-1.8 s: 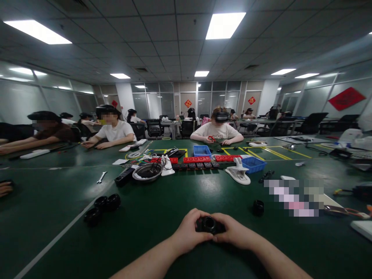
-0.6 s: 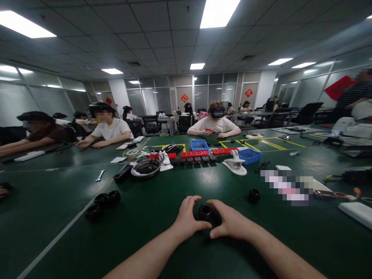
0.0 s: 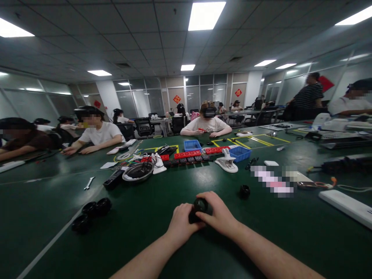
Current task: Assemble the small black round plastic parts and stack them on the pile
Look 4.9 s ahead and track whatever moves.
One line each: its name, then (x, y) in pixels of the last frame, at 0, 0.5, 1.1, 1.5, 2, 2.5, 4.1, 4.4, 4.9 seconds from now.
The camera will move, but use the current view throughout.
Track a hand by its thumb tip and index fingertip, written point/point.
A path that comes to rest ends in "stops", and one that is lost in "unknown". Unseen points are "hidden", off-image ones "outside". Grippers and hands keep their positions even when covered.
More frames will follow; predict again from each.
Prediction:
black round plastic part: (194, 215) (185, 207) (103, 230) (99, 231) (93, 227) (92, 225) hidden hidden hidden
black round plastic part: (201, 205) (209, 203) (207, 205) (206, 205) (207, 207) (204, 213) hidden (86, 216) (90, 216)
left hand: (203, 224)/(197, 213) (191, 212)/(185, 205) (117, 227)/(107, 229) (120, 245)/(112, 250) (116, 229)/(107, 228) (188, 231)/(184, 214) unknown
right hand: (201, 214)/(198, 199) (207, 208)/(206, 192) (203, 211)/(203, 193) (203, 212)/(202, 195) (204, 212)/(202, 195) (202, 216)/(202, 188) (205, 206)/(202, 202) stops

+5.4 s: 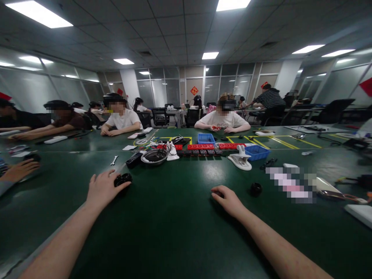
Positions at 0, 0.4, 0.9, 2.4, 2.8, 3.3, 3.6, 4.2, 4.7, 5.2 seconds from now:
black round plastic fitting: (256, 189) (258, 189) (247, 187) (202, 192) (202, 192) (201, 190) (202, 190) (202, 193) (205, 192) (202, 192)
left hand: (129, 182)/(122, 174) (194, 209)/(196, 194) (218, 208)/(217, 192) (209, 204)/(203, 179) (206, 199)/(204, 185) (205, 199)/(202, 191) (207, 200)/(202, 192) (209, 206)/(205, 196) (207, 201)/(204, 194) (206, 204)/(203, 196)
right hand: (214, 194)/(211, 191) (252, 187)/(258, 173) (242, 190)/(245, 186) (251, 210)/(242, 190) (209, 196)/(210, 180) (201, 193)/(202, 187) (203, 191)/(202, 187) (207, 193)/(202, 193) (203, 194)/(206, 187) (209, 197)/(201, 192)

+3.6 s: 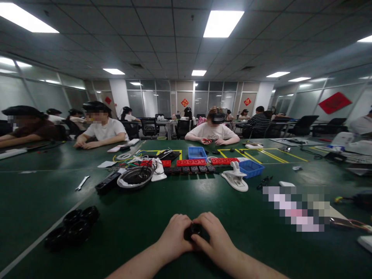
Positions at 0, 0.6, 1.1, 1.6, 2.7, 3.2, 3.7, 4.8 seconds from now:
black round plastic fitting: (194, 232) (195, 241) (199, 236) (195, 238) (197, 235) (197, 237) (198, 232) (199, 234)
left hand: (201, 248)/(194, 233) (204, 258)/(199, 240) (202, 251)/(197, 237) (200, 256)/(196, 239) (203, 251)/(197, 233) (202, 254)/(200, 234) (203, 245)/(195, 229) (201, 249)/(195, 234)
right hand: (196, 237)/(194, 228) (202, 247)/(195, 246) (195, 242)/(200, 227) (204, 248)/(193, 241) (200, 237)/(195, 227) (201, 245)/(194, 224) (197, 242)/(203, 227) (197, 246)/(198, 218)

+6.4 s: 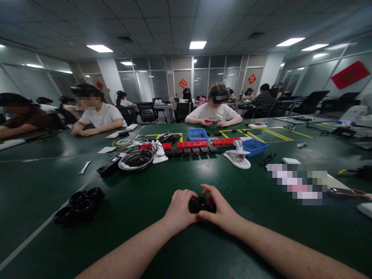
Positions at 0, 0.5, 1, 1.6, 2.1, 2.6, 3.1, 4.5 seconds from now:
right hand: (200, 214)/(201, 187) (200, 211)/(202, 199) (204, 217)/(196, 193) (199, 211)/(204, 200) (202, 211)/(197, 199) (200, 212)/(202, 192) (200, 209)/(202, 199) (198, 208)/(202, 200)

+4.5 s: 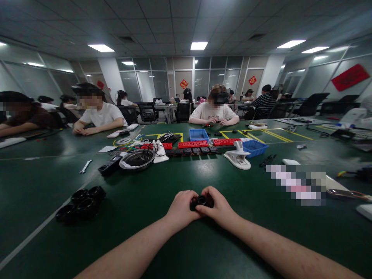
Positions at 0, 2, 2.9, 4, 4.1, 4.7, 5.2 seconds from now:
black round plastic fitting: (201, 201) (205, 207) (200, 204) (198, 208) stops
left hand: (204, 212)/(199, 203) (192, 243)/(192, 213) (201, 213)/(198, 202) (205, 223)/(197, 202) (203, 220)/(197, 207) (203, 226)/(198, 210) (205, 222)/(197, 205)
right hand: (199, 208)/(203, 199) (206, 205)/(204, 190) (197, 207)/(205, 200) (199, 209)/(202, 191) (195, 212)/(201, 200) (204, 218)/(194, 205) (202, 211)/(201, 190)

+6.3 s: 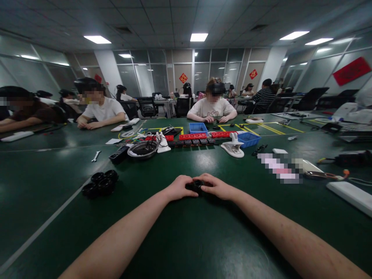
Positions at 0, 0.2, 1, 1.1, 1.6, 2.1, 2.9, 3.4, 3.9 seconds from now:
left hand: (199, 196)/(195, 189) (200, 193)/(198, 184) (200, 189)/(199, 180) (200, 187)/(198, 180) (199, 187)/(199, 174) (200, 188)/(202, 178) stops
right hand: (201, 188)/(194, 178) (203, 185)/(198, 172) (200, 191)/(201, 185) (199, 190)/(202, 184) (199, 193)/(197, 175) (204, 192)/(200, 186) (197, 191)/(200, 182) (204, 190)/(202, 186) (203, 191)/(203, 185)

